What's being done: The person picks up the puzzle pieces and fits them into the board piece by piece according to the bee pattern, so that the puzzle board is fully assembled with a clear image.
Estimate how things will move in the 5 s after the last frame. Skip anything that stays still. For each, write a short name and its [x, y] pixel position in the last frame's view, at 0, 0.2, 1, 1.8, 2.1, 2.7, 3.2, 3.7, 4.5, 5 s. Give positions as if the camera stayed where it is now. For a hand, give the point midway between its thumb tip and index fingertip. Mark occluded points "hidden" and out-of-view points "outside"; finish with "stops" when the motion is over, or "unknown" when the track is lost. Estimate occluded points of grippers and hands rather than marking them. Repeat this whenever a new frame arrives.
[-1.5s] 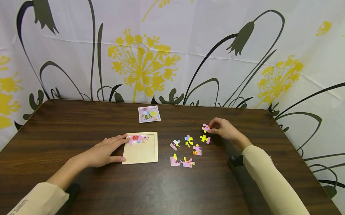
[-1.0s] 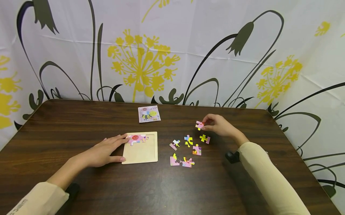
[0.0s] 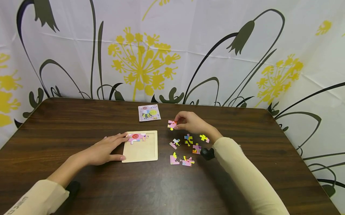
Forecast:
pink corner puzzle piece with red spot: [172, 125] [167, 126] [152, 136] stops
right hand: [169, 126] [163, 127] [149, 135] [146, 136] stops

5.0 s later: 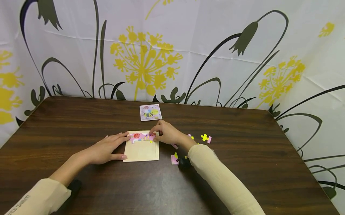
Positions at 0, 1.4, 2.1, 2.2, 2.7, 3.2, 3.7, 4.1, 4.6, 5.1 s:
pink and white puzzle piece with bee tail: [175, 146] [176, 144] [176, 143] [176, 143] [175, 141] [175, 141] [175, 141] [175, 141] [175, 140] [168, 138]
right hand: [146, 137] [171, 142] [171, 142] [171, 142] [170, 142] [171, 142] [171, 141] [171, 141] [171, 140] [165, 138]

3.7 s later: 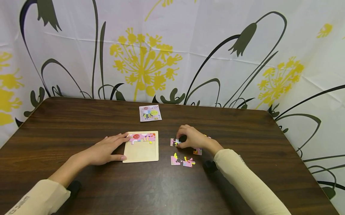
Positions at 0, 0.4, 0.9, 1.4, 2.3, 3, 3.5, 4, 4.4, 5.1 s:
pink and white puzzle piece with bee tail: [175, 142] [175, 142] [174, 141] [167, 139] [144, 143] [134, 145] stops
right hand: [171, 142] [171, 142] [170, 141] [164, 139] [142, 144] [132, 145] [130, 147] stops

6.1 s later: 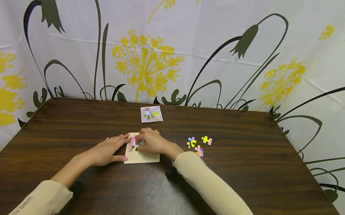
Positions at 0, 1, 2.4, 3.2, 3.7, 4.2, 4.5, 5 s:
right hand: [132, 147] [146, 139] [187, 140] [186, 144] stops

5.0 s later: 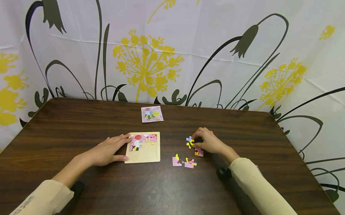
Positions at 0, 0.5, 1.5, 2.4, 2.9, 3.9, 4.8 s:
blue and yellow striped puzzle piece: [190, 142] [190, 141] [181, 137] [155, 142] [148, 144] [143, 147] [143, 147]
right hand: [185, 143] [185, 142] [176, 137] [152, 141] [144, 144] [140, 147] [139, 147]

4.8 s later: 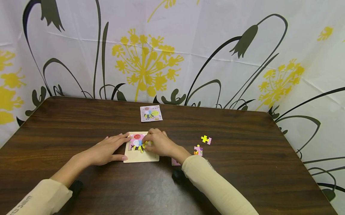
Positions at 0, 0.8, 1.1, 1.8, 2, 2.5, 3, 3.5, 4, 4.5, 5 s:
right hand: [138, 146] [137, 145] [138, 145] [138, 147] [142, 144] [161, 138] [188, 134] [201, 139] stops

